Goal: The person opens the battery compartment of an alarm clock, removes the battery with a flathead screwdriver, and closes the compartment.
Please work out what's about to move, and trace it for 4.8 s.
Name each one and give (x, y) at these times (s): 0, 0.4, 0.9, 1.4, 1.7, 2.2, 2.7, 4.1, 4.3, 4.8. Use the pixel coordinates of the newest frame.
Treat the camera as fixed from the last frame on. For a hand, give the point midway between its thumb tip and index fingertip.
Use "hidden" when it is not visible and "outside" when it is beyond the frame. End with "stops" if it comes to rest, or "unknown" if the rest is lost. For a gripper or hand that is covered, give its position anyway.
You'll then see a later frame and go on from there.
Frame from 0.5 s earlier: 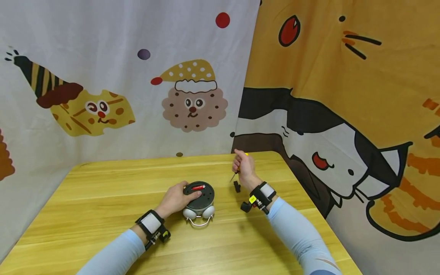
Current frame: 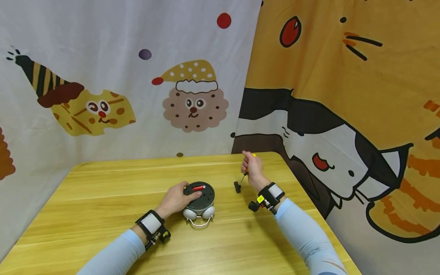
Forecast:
yellow-handled flathead screwdriver: (246, 171) (252, 173) (256, 176) (259, 178) (260, 178) (260, 181) (259, 184) (260, 190) stops
right hand: (249, 157) (252, 158) (256, 162) (257, 163) (260, 165) (258, 168) (256, 176) (258, 182) stops

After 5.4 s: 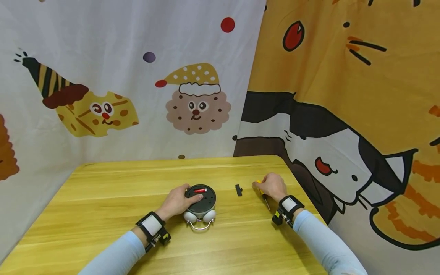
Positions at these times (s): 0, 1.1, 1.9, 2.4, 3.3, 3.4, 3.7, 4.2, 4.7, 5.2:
right hand: (260, 188) (257, 181) (247, 180) (239, 182) (223, 185) (221, 186) (216, 189) (210, 193) stops

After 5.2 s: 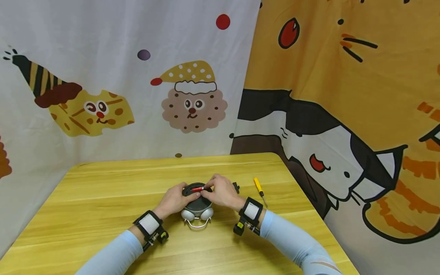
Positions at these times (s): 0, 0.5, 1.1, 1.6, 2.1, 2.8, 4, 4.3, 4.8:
red battery: (198, 189) (197, 189) (197, 188) (197, 188) (196, 188) (197, 188) (220, 183) (226, 184) (232, 189)
right hand: (205, 192) (203, 190) (202, 187) (201, 187) (199, 186) (200, 186) (223, 182) (230, 183) (235, 188)

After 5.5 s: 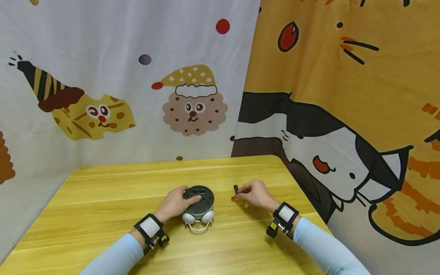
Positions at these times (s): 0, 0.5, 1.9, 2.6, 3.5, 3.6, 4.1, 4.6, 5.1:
red battery: (236, 197) (238, 198) (238, 201) (242, 214) stops
right hand: (239, 196) (243, 200) (245, 205) (243, 197) (240, 190) stops

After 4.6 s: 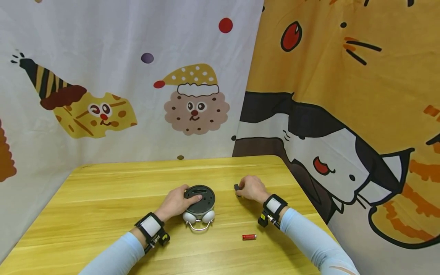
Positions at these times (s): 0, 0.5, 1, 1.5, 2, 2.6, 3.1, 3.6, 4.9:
small black battery cover: (237, 189) (236, 189) (235, 190) (233, 189) (228, 186) (220, 185) (212, 185) (206, 186) (197, 189)
right hand: (240, 193) (239, 193) (240, 193) (237, 192) (230, 185) (222, 184) (213, 184) (208, 185) (199, 188)

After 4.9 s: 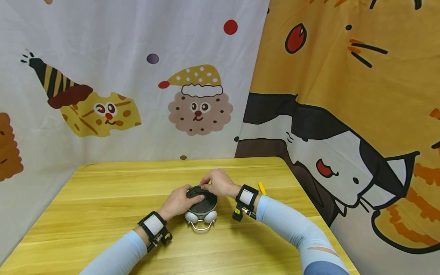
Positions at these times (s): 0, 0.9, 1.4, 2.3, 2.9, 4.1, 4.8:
left hand: (200, 197) (200, 197) (200, 197) (199, 197) (191, 193) (198, 215) (197, 215)
right hand: (202, 188) (200, 189) (201, 189) (204, 194) (215, 196) (212, 216) (211, 216)

